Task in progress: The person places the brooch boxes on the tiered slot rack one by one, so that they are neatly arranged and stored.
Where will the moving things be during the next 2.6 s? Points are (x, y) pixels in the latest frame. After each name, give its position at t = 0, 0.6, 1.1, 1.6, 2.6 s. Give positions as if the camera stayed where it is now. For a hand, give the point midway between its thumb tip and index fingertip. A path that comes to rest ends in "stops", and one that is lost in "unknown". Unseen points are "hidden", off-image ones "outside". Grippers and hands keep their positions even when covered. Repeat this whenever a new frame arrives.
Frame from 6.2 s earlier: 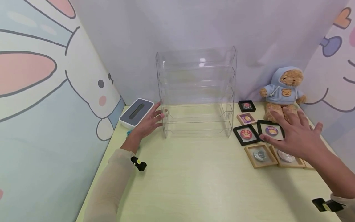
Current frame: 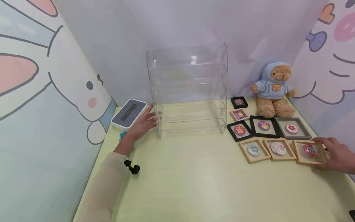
wooden frame box with red brooch: hidden (310, 138) (302, 122) (290, 102) (240, 74)

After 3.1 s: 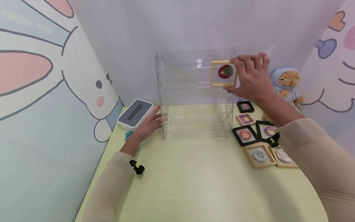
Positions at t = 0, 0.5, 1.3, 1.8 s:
wooden frame box with red brooch: hidden (211, 74) (194, 64) (189, 53)

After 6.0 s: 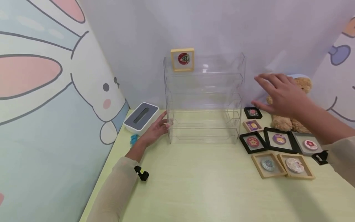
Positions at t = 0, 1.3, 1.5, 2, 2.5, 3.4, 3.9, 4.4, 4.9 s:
wooden frame box with pale brooch: (296, 166) (296, 166) (296, 166) (296, 166) (297, 166) (299, 169) (304, 165) (303, 136) (289, 101)

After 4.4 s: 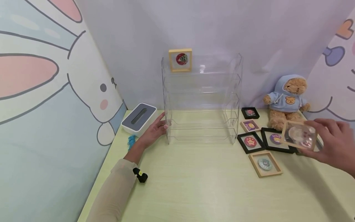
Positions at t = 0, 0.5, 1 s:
wooden frame box with pale brooch: (300, 136) (285, 100) (256, 66)
right hand: (311, 139) (298, 102) (265, 67)

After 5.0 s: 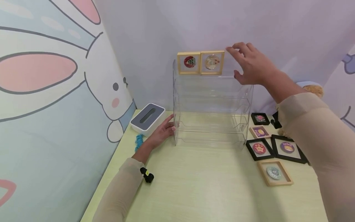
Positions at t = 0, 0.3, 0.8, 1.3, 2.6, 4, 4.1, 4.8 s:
small black brooch box: (260, 118) (260, 118) (260, 118) (260, 118) (260, 118) (262, 118) (262, 117) (272, 107)

